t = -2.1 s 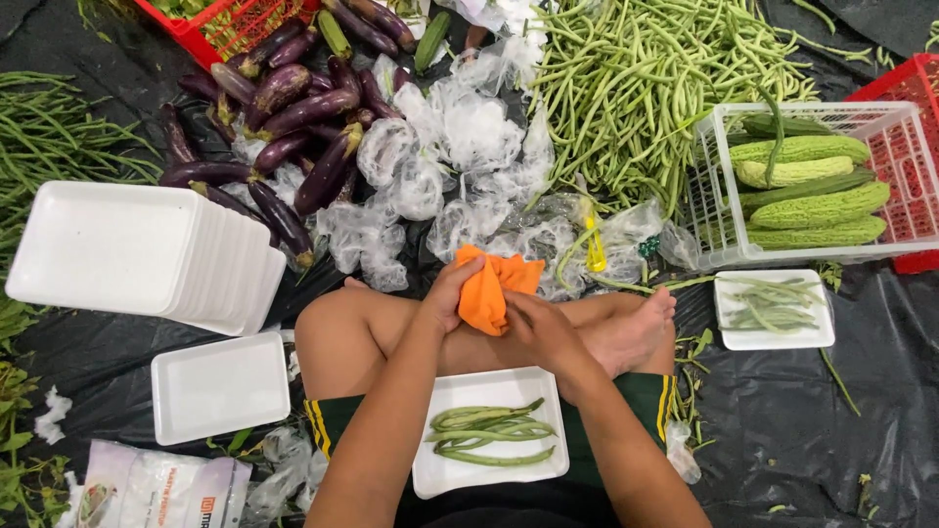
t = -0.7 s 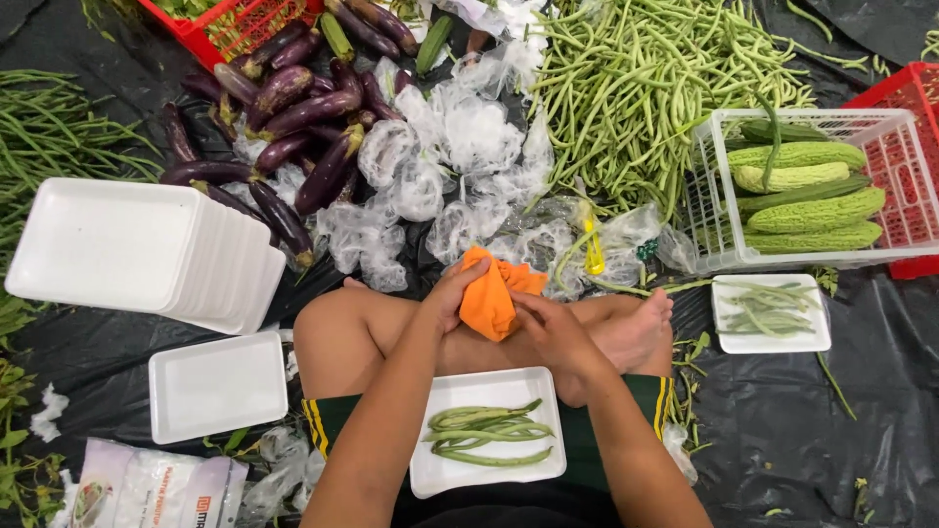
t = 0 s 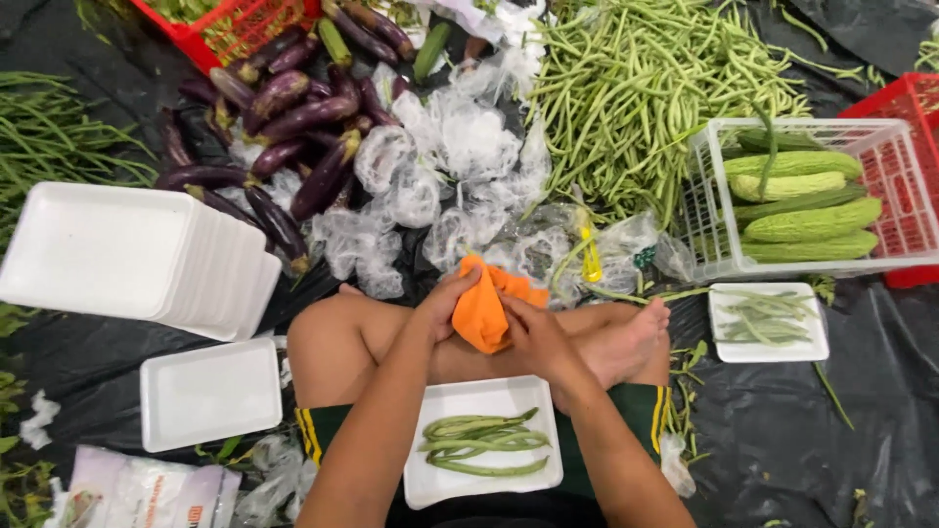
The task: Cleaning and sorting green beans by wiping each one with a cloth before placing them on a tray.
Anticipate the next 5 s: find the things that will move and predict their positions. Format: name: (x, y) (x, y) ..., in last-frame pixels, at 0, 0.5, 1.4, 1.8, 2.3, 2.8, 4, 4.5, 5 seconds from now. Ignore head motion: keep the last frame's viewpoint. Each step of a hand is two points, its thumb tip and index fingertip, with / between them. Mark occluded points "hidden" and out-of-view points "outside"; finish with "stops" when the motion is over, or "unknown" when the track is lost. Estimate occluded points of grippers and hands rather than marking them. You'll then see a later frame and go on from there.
orange cloth: (489, 304) (492, 304) (488, 304) (485, 284) (488, 287) (492, 291) (478, 271) (488, 281) (496, 315)
green bean: hidden hidden hidden (526, 334) (479, 443) (490, 434) stops
left hand: (481, 268)/(486, 269) (480, 264)/(487, 270) (476, 267)/(483, 268) (454, 246)/(473, 254) (462, 248)/(475, 255) (469, 251)/(482, 260) (443, 232)/(467, 242) (448, 241)/(475, 247) (502, 298)/(498, 275)
right hand: (499, 316)/(487, 301) (527, 347)/(509, 323) (505, 328)/(495, 306) (559, 361)/(541, 336) (509, 442)/(505, 441) (560, 348)/(555, 337) (553, 233)/(563, 234) (605, 293)/(611, 270) (517, 326)/(513, 300)

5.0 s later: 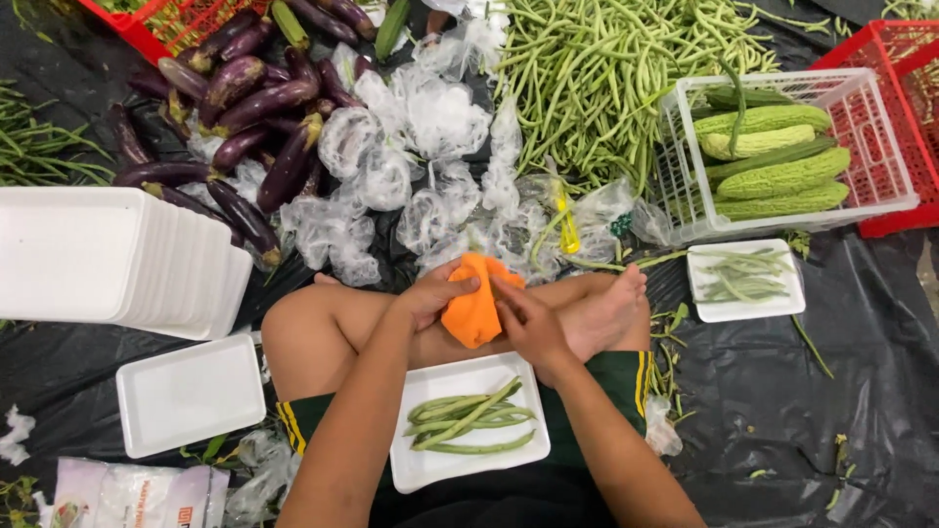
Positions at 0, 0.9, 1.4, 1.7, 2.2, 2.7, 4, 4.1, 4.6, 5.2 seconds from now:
orange cloth: (477, 299) (445, 259) (472, 297) (473, 303) (471, 326) (476, 336) (470, 287) (467, 278) (479, 287) (471, 283)
green bean: hidden (522, 291) (467, 254) (469, 247) (494, 268) (508, 288) (490, 281) (490, 280) (500, 260) (512, 315)
left hand: (480, 282)/(477, 259) (413, 232)/(432, 236) (464, 268)/(468, 262) (474, 278)/(475, 270) (482, 295)/(485, 293) (496, 316)/(500, 312) (472, 258)/(465, 254) (461, 248)/(456, 247) (479, 264)/(471, 252) (466, 247)/(465, 250)
right hand: (496, 309)/(491, 284) (552, 299)/(537, 288) (493, 313)/(486, 290) (484, 321)/(475, 313) (517, 284)/(503, 267) (516, 274)/(509, 279) (493, 301)/(486, 281) (494, 307)/(486, 284) (501, 280)/(505, 261) (489, 305)/(486, 288)

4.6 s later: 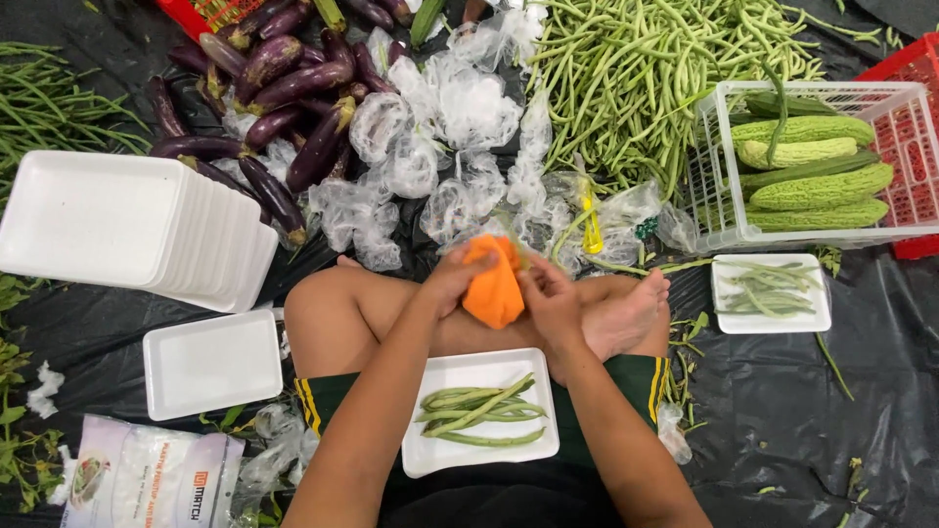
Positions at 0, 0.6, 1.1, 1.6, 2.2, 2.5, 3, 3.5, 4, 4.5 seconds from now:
orange cloth: (494, 282) (487, 277) (469, 257) (476, 258) (481, 262) stops
green bean: (516, 257) (526, 310) (536, 366) (463, 377) stops
left hand: (496, 258)/(488, 246) (485, 241)/(483, 244) (438, 214)/(462, 221) (449, 221)/(476, 232) (457, 225)/(481, 236) stops
right hand: (517, 276)/(522, 257) (504, 300)/(503, 283) (543, 370)/(542, 366) (499, 409)/(485, 378) (488, 437)/(482, 420) (480, 434)/(474, 421) (488, 433)/(481, 406) (571, 450)/(568, 437) (629, 412)/(622, 403) (660, 331)/(660, 324)

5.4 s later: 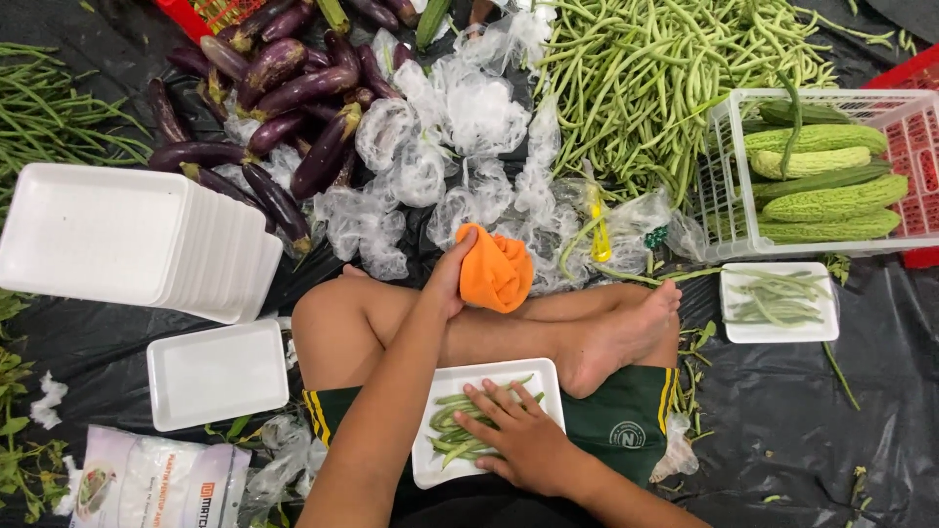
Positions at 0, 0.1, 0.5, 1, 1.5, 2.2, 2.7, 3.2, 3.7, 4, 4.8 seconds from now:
orange cloth: (494, 270) (494, 271) (493, 270) (494, 272) (494, 272) (493, 273) (493, 274) (492, 273) (490, 277) (491, 273) (494, 289)
green bean: hidden hidden hidden hidden hidden hidden hidden hidden (631, 175) (611, 193) (502, 234)
left hand: (470, 232)/(490, 242) (471, 230)/(495, 244) (470, 232)/(490, 243) (473, 235)/(489, 243) (473, 235)/(489, 241) (477, 236)/(493, 246) (483, 227)/(489, 246) (483, 225)/(489, 246) (485, 231)/(483, 246) (485, 231)/(481, 240) (493, 253)/(487, 249)
right hand: (479, 464)/(458, 412) (474, 464)/(455, 410) (473, 468)/(459, 406) (471, 469)/(459, 402) (495, 382)/(489, 362) (519, 371)/(502, 359) (561, 265)/(555, 258) (626, 165)/(646, 150) (628, 167)/(633, 159) (618, 198)/(629, 203) (529, 283)/(517, 262)

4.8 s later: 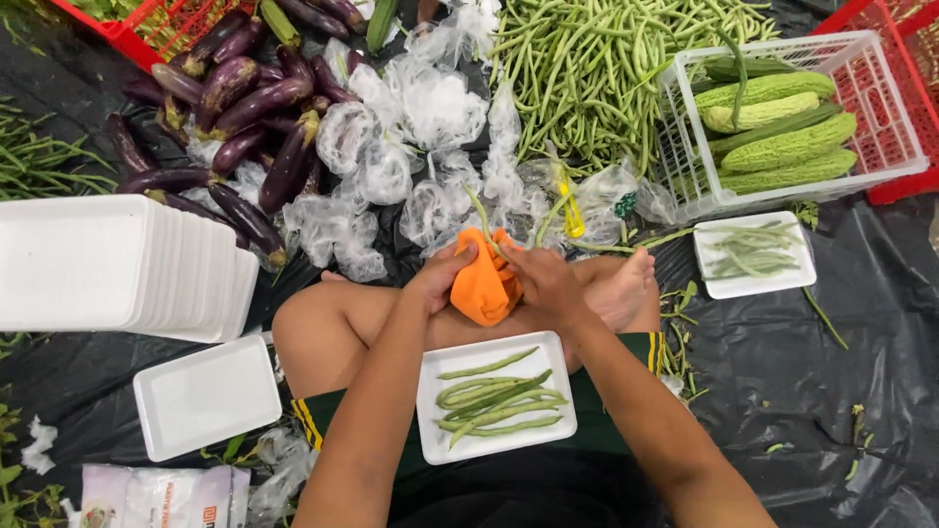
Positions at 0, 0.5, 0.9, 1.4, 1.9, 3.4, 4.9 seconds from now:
orange cloth: (484, 279) (481, 281) (477, 267) (465, 249) (472, 248) (450, 246) (475, 264)
green bean: (483, 223) (466, 225) (486, 239) (513, 259) (549, 199) (508, 236) (498, 256)
left hand: (478, 243)/(473, 242) (483, 255)/(480, 247) (474, 237)/(466, 239) (448, 222)/(448, 227) (446, 225)/(453, 226) (434, 221)/(431, 225) (473, 235)/(466, 238)
right hand: (514, 265)/(500, 246) (504, 277)/(492, 267) (510, 269)/(496, 261) (535, 254)/(518, 254) (583, 226)/(576, 222) (541, 236)/(533, 239) (505, 267)/(504, 258)

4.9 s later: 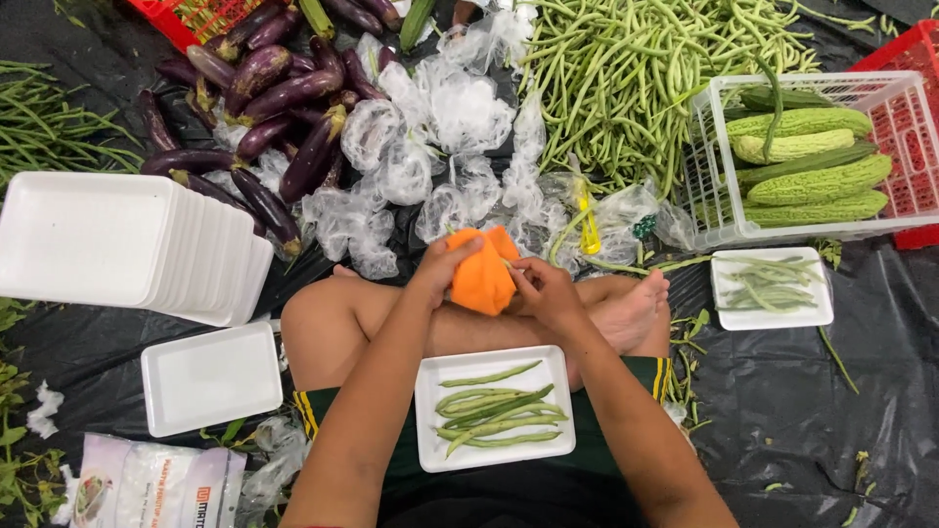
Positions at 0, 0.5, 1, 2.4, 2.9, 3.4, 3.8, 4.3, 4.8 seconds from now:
orange cloth: (483, 270) (481, 265) (485, 273) (486, 281) (476, 272) (480, 267) (472, 254) (480, 287) (483, 281)
green bean: (506, 264) (509, 258) (524, 252) (476, 236) (465, 241) (502, 270) (536, 244) (467, 246) (502, 273)
left hand: (483, 241)/(476, 243) (475, 233)/(468, 240) (473, 238)/(474, 252) (489, 267)/(488, 252) (482, 249)/(476, 238) (476, 240)/(471, 236) (454, 231)/(457, 226) (485, 267)/(486, 251) (482, 248)/(481, 243)
right hand: (513, 276)/(512, 267) (519, 266)/(516, 263) (533, 258)/(533, 242) (501, 253)/(495, 226) (487, 267)/(482, 243) (506, 285)/(506, 266) (555, 272)/(554, 255) (493, 262)/(487, 257) (510, 284)/(508, 283)

